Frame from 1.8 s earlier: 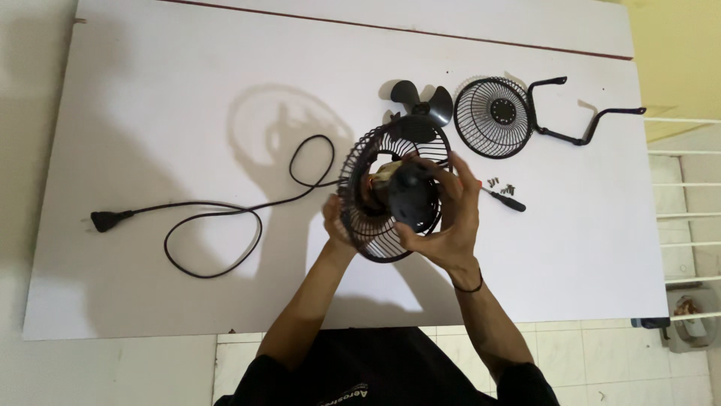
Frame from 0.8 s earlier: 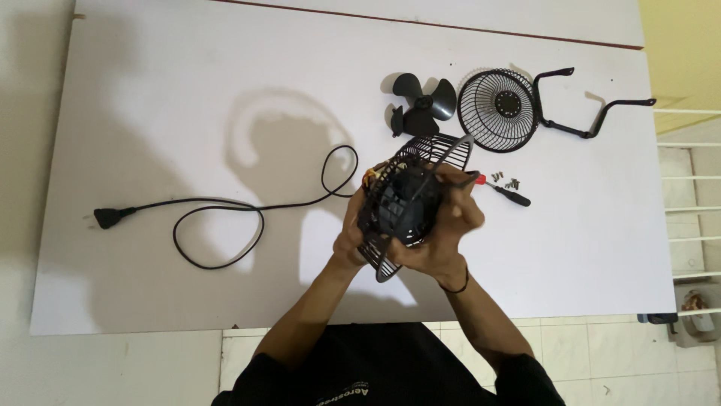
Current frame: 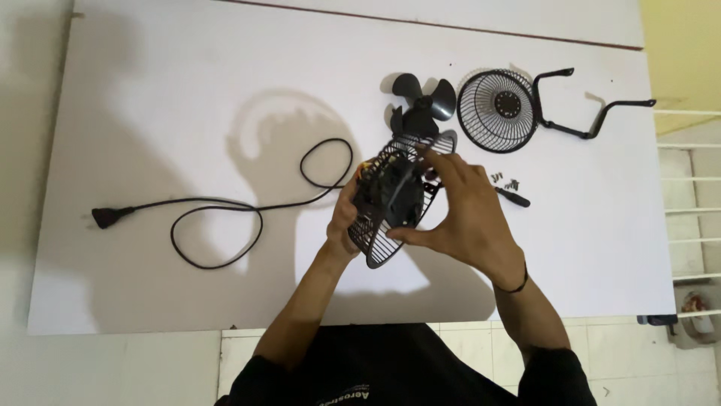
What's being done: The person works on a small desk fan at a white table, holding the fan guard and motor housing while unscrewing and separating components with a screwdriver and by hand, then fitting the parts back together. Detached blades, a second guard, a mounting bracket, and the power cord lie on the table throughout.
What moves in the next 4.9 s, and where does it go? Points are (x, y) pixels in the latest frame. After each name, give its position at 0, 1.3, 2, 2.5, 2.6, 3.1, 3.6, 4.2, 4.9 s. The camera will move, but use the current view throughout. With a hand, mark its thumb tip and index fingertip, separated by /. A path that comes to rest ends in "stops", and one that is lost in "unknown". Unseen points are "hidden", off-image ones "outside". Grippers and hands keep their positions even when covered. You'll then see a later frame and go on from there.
black wire fan guard: (400, 201) (413, 176) (426, 162) (440, 186) (444, 191) (462, 204) (462, 208) (467, 202) (454, 214)
fan motor with black housing and cord: (397, 192) (409, 168) (423, 142) (416, 173) (422, 178) (445, 201) (450, 201) (450, 195) (452, 206)
left hand: (344, 208)/(385, 161) (379, 176)/(372, 138) (410, 206)/(401, 158) (432, 244)/(388, 144) (436, 254)/(386, 142) (452, 281)/(425, 195) (433, 244)/(423, 197) (419, 220)/(413, 212) (426, 232)/(391, 177)
right hand: (391, 240)/(420, 148) (394, 200)/(422, 140) (419, 181)/(445, 132) (450, 191)/(438, 143) (457, 189)/(440, 148) (480, 180)/(450, 175) (489, 186)/(477, 165) (500, 184)/(485, 162) (499, 195)/(472, 177)

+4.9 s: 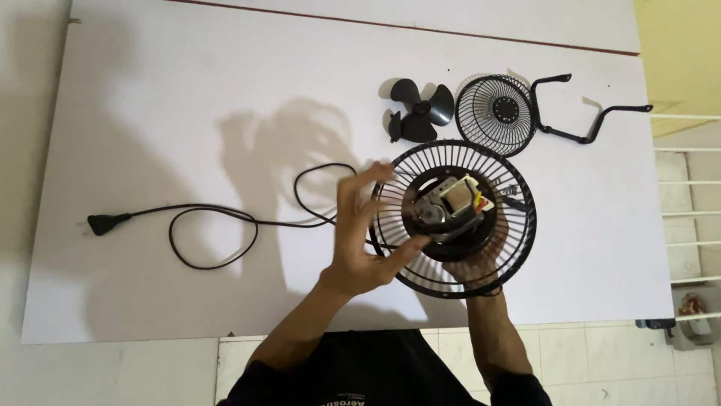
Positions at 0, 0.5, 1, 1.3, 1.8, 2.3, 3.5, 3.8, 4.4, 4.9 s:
black wire fan guard: (453, 219) (461, 228) (461, 238) (458, 240) (470, 249) (452, 244) (473, 248) (463, 225) (460, 203) (478, 204)
fan motor with black housing and cord: (451, 210) (453, 221) (453, 232) (447, 237) (455, 251) (424, 249) (447, 243) (442, 234) (441, 184) (444, 188)
left hand: (425, 238)/(390, 183) (439, 272)/(420, 180) (418, 259)/(415, 184) (405, 250)/(411, 182) (410, 264)/(426, 194) (389, 239)/(420, 178) (440, 329)/(429, 177) (448, 306)/(429, 174) (463, 246)/(434, 152) (481, 243)/(452, 171)
right hand: (497, 199)/(471, 181) (483, 216)/(461, 187) (505, 201)/(447, 193) (468, 237)/(460, 201) (479, 222)/(449, 205) (466, 208)/(426, 204) (485, 227)/(451, 202) (484, 223)/(451, 197) (481, 182)/(454, 155) (481, 185)/(445, 153)

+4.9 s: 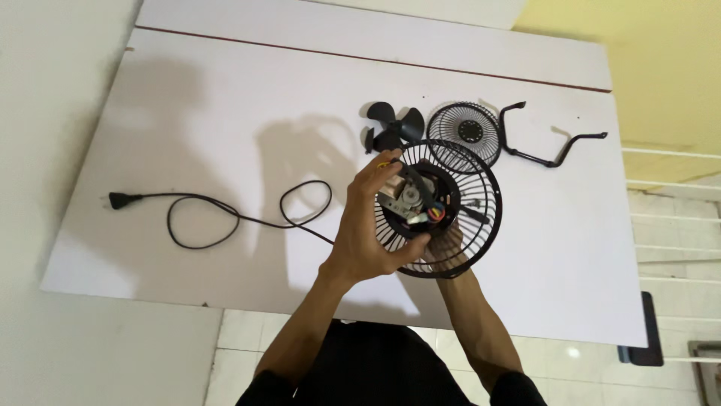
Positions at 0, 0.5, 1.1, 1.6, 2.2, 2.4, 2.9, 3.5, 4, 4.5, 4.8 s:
black wire fan guard: (435, 209) (474, 229) (486, 222) (458, 197) (443, 201) (447, 213) (451, 212) (449, 210) (453, 215) (451, 220) (448, 226)
fan motor with black housing and cord: (416, 198) (446, 211) (465, 205) (438, 183) (438, 201) (447, 207) (459, 200) (449, 189) (454, 187) (457, 192) (461, 202)
left hand: (426, 236)/(393, 167) (462, 297)/(425, 175) (472, 246)/(443, 198) (454, 245)/(406, 172) (440, 275)/(390, 168) (438, 279)/(405, 178) (429, 265)/(393, 172) (454, 262)/(407, 178) (427, 252)/(411, 187) (442, 263)/(426, 219) (439, 256)/(424, 222)
right hand: (447, 196)/(420, 168) (473, 188)/(444, 178) (524, 203)/(483, 178) (489, 169)/(464, 158) (436, 191)/(452, 182) (474, 190)/(471, 182) (506, 194)/(486, 175) (492, 188)/(475, 171) (476, 195)/(460, 175) (477, 198)/(460, 174) (482, 192)/(465, 173)

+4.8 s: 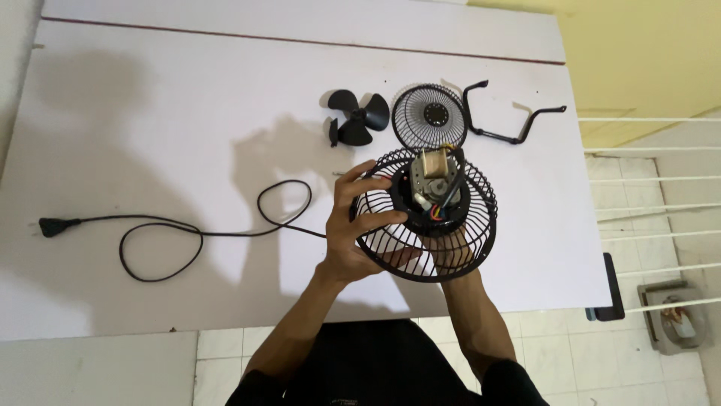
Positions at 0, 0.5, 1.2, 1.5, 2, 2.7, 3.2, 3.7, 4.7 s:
black wire fan guard: (424, 214) (403, 182) (367, 204) (392, 204) (424, 189) (371, 153) (373, 163) (372, 160) (411, 177)
fan motor with black housing and cord: (433, 187) (421, 206) (433, 185) (426, 190) (452, 175) (415, 186) (402, 188) (403, 181) (422, 180)
left hand: (418, 249)/(400, 216) (366, 198)/(358, 172) (354, 180)/(355, 165) (370, 169)/(339, 164) (448, 264)/(425, 192) (332, 181)/(344, 179) (322, 186)/(338, 186) (368, 186)/(352, 189) (398, 241)/(407, 223)
right hand: (453, 175)/(435, 157) (437, 179)/(410, 172) (429, 177)/(410, 170) (423, 179)/(407, 166) (449, 185)/(429, 171) (419, 213)/(418, 160) (378, 216)/(424, 162) (381, 227)/(425, 155) (443, 167)/(432, 156)

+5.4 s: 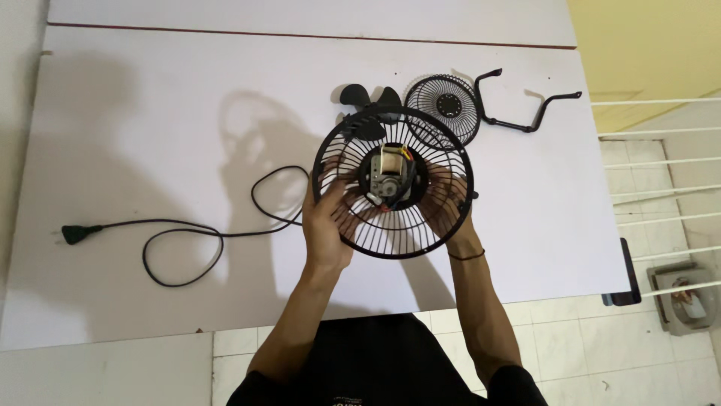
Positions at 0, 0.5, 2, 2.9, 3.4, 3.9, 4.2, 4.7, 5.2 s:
black wire fan guard: (392, 182) (382, 184) (430, 186) (434, 174) (434, 166) (429, 168) (427, 169) (421, 172) (430, 170)
fan motor with black housing and cord: (392, 176) (381, 176) (424, 184) (429, 170) (429, 162) (425, 162) (424, 162) (417, 164) (424, 163)
left hand: (337, 188)/(341, 167) (316, 179)/(326, 167) (377, 191)/(399, 182) (384, 195)/(399, 187) (386, 186)/(400, 175) (384, 189)/(397, 183) (384, 194)/(395, 170) (372, 200)/(383, 173) (386, 204)/(395, 169)
right hand: (423, 179)/(417, 161) (442, 182)/(418, 172) (480, 188)/(448, 179) (492, 172)/(452, 160) (492, 161)/(447, 157) (486, 168)/(447, 160) (485, 167)/(440, 158) (479, 173)/(439, 161) (492, 162)/(440, 156)

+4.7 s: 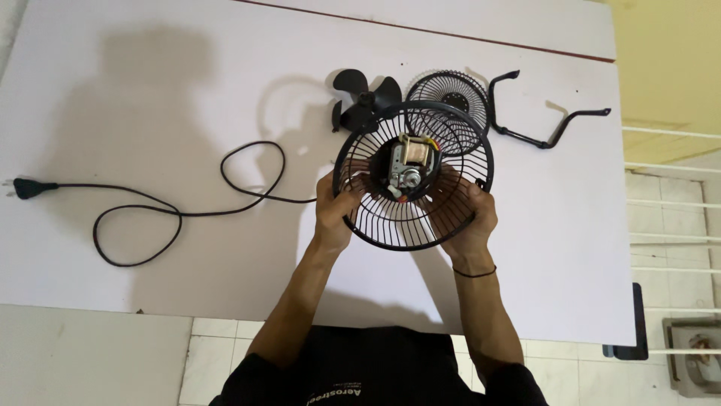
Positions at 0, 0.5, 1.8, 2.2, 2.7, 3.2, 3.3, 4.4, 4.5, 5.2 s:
black wire fan guard: (413, 176) (422, 174) (448, 182) (437, 171) (419, 170) (407, 164) (407, 167) (406, 170) (408, 172) (411, 173)
fan motor with black housing and cord: (410, 167) (416, 166) (444, 168) (431, 163) (413, 162) (402, 159) (401, 162) (399, 164) (402, 165) (405, 168)
left hand: (355, 198)/(372, 171) (367, 205)/(382, 168) (378, 198)/(387, 167) (378, 194)/(390, 172) (367, 189)/(382, 169) (358, 180)/(380, 163) (357, 184)/(376, 166) (361, 205)/(370, 169) (363, 207)/(370, 169) (366, 202)/(379, 175)
right hand: (478, 186)/(437, 167) (493, 175)/(438, 161) (517, 200)/(455, 164) (508, 184)/(447, 167) (483, 175)/(427, 168) (476, 166)/(420, 160) (472, 169)/(420, 163) (416, 182)/(438, 151) (421, 186)/(448, 151) (428, 184)/(431, 167)

